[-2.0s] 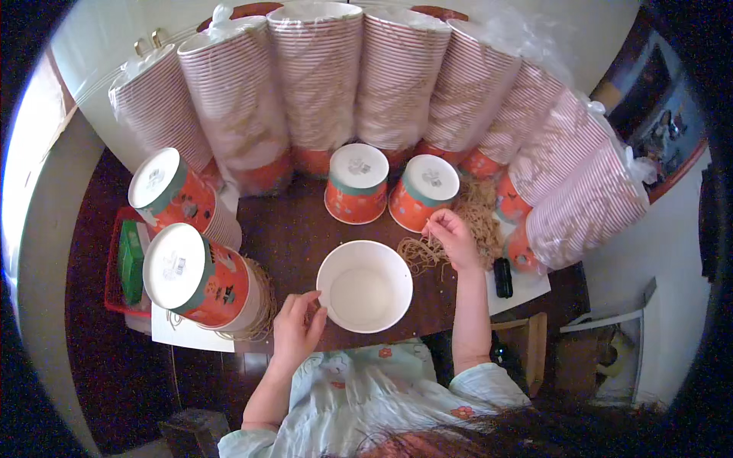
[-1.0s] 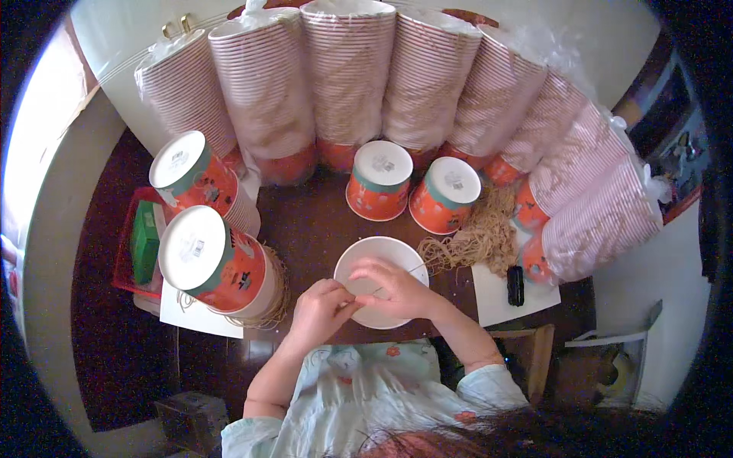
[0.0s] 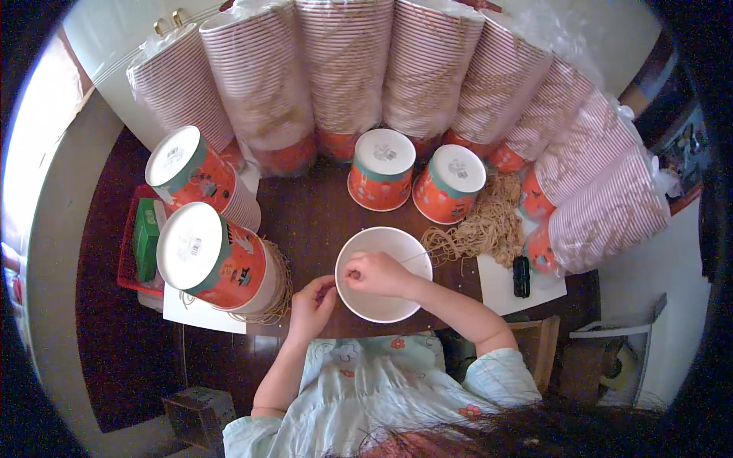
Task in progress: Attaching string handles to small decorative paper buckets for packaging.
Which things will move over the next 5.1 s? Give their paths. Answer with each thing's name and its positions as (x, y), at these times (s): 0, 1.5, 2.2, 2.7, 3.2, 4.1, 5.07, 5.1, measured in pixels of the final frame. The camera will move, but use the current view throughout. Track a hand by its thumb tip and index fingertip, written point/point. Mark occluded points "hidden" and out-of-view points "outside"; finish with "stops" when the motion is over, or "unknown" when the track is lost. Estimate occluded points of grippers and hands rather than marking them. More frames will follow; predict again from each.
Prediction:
piece of tan twine: (403, 262) (404, 262) (403, 262) (371, 274) (366, 278) (364, 271) (337, 277) (337, 277)
left hand: (333, 288)/(333, 277) (333, 288)/(333, 281) (332, 289)/(333, 281) (305, 287)/(306, 283) (303, 276)/(304, 279) (334, 278)/(330, 278) (329, 281)/(321, 278) (328, 284)/(320, 279)
right hand: (348, 280)/(349, 276) (346, 279)/(346, 277) (345, 281)/(347, 279) (351, 283)/(352, 277) (364, 285)/(360, 274) (350, 281)/(349, 275) (342, 285)/(344, 280) (341, 284)/(344, 279)

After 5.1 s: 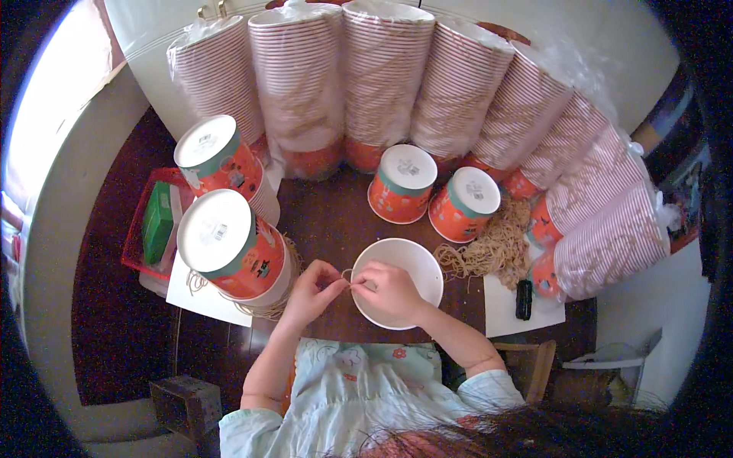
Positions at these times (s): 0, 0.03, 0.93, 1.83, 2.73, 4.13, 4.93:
piece of tan twine: (353, 279) (353, 279) (351, 279) (351, 280) (354, 282) (347, 289) (344, 318)
left hand: (344, 283)/(337, 279) (343, 285)/(336, 280) (342, 289)/(342, 282) (347, 289)/(348, 288) (345, 283)/(349, 281) (329, 280)/(328, 280) (334, 333)/(337, 335)
right hand: (356, 287)/(358, 283) (356, 286)/(359, 282) (356, 286)/(358, 281) (357, 285)/(360, 280) (359, 279)/(361, 276) (361, 309)/(359, 303) (325, 381)/(319, 375)

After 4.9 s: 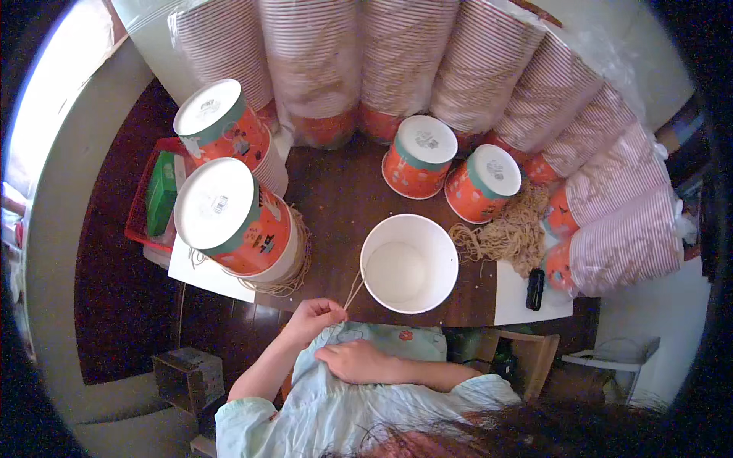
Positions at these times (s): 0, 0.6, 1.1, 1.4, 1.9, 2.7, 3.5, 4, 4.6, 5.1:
orange paper bucket with white inside: (409, 263) (409, 263) (409, 263) (409, 263) (409, 263) (409, 263) (407, 270) (414, 241) (421, 243) (418, 249)
piece of tan twine: (352, 298) (338, 304) (349, 304) (372, 313) (458, 313) (458, 297) (423, 315) (503, 286) (442, 267) (428, 271)
left hand: (341, 314)/(344, 316) (351, 272)/(351, 275) (358, 273)/(356, 273) (363, 282)/(357, 282) (379, 333)/(381, 330) (440, 313)/(440, 306) (426, 237)/(429, 221) (384, 209)/(381, 202) (377, 256)/(370, 252) (375, 269)/(367, 266)
right hand: (328, 363)/(323, 357) (315, 387)/(309, 382) (343, 368)/(334, 366) (399, 365)/(389, 362) (565, 336)/(557, 299) (529, 309)/(500, 252) (446, 281)/(444, 279) (555, 333)/(549, 331) (403, 261)/(405, 255) (389, 259)/(393, 257)

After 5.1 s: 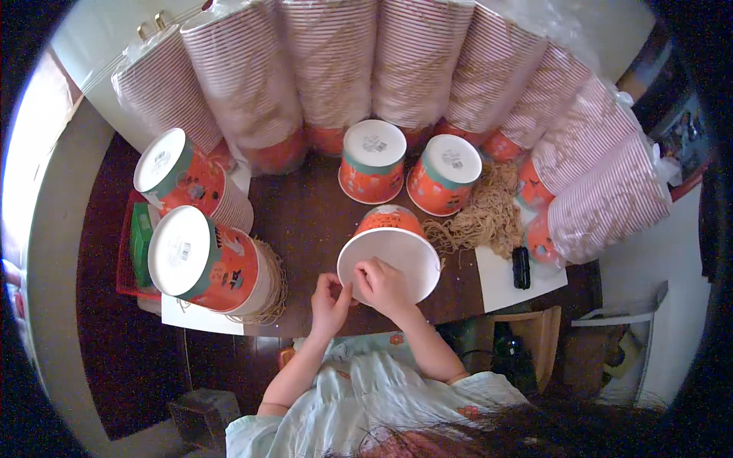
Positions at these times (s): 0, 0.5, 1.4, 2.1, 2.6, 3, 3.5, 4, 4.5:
piece of tan twine: (401, 275) (401, 274) (400, 276) (397, 264) (382, 264) (376, 271) (376, 282) (389, 254) (382, 255)
left hand: (349, 283)/(341, 280) (350, 283)/(341, 279) (350, 283)/(342, 280) (359, 303)/(350, 297) (348, 296)/(343, 288) (338, 300)/(335, 297) (322, 284)/(318, 284) (356, 274)/(352, 262) (357, 277)/(354, 271)
right hand: (360, 271)/(363, 268) (357, 275)/(362, 271) (358, 276)/(361, 274) (359, 286)/(361, 281) (353, 288)/(355, 284) (360, 293)/(354, 280) (366, 294)/(362, 271) (360, 256)/(353, 262) (368, 259)/(360, 242)

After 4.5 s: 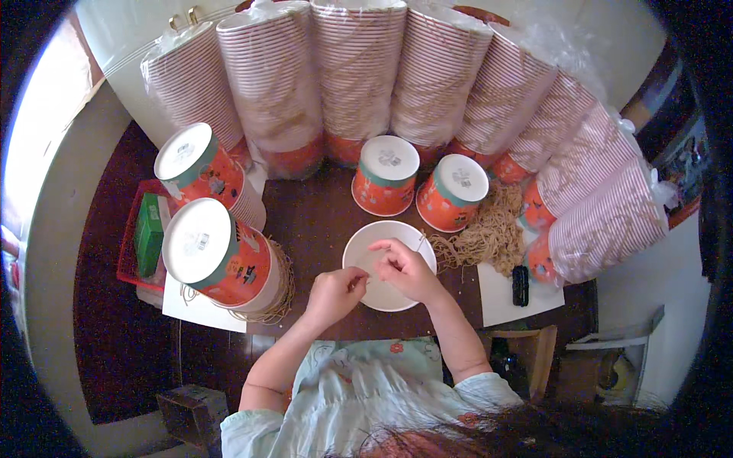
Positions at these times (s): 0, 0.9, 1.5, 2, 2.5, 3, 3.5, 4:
left hand: (366, 282)/(363, 276) (351, 280)/(352, 280) (350, 288)/(343, 276) (343, 294)/(342, 288) (346, 291)/(347, 282) (344, 288)/(344, 283) (344, 284)/(346, 287) (349, 297)/(350, 291)
right hand: (378, 265)/(372, 248) (361, 309)/(363, 304) (355, 288)/(356, 268) (360, 287)/(362, 269) (358, 289)/(360, 269) (357, 291)/(360, 271) (352, 297)/(353, 286) (357, 288)/(360, 283)

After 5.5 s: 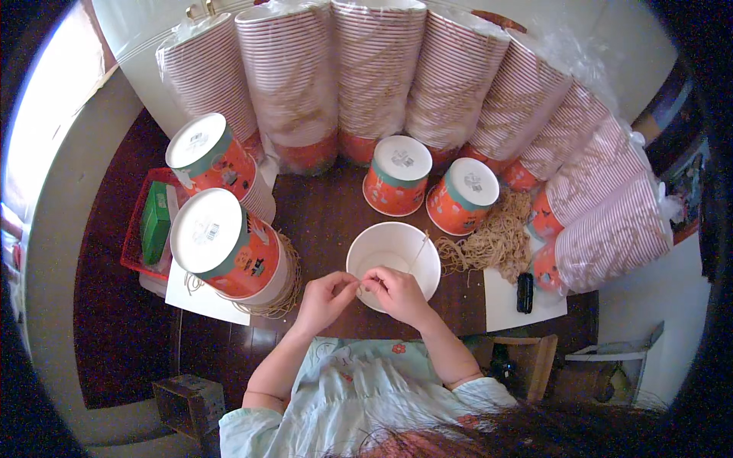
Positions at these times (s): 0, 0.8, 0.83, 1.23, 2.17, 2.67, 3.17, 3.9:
orange paper bucket with white inside: (393, 267) (393, 267) (393, 267) (393, 267) (393, 267) (393, 267) (388, 266) (218, 226)
piece of tan twine: (395, 273) (392, 273) (392, 274) (393, 267) (396, 271) (396, 268) (400, 270) (331, 249)
left hand: (354, 285)/(355, 283) (355, 291)/(355, 285) (354, 291)/(354, 285) (364, 291)/(361, 282) (357, 301)/(350, 291) (347, 295)/(345, 293) (344, 290)/(345, 291) (175, 293)/(175, 278)
right hand: (366, 283)/(368, 281) (378, 280)/(379, 275) (379, 281)/(380, 274) (374, 287)/(376, 274) (405, 266)/(417, 257) (407, 261)/(416, 251) (413, 261)/(425, 251) (316, 362)/(298, 354)

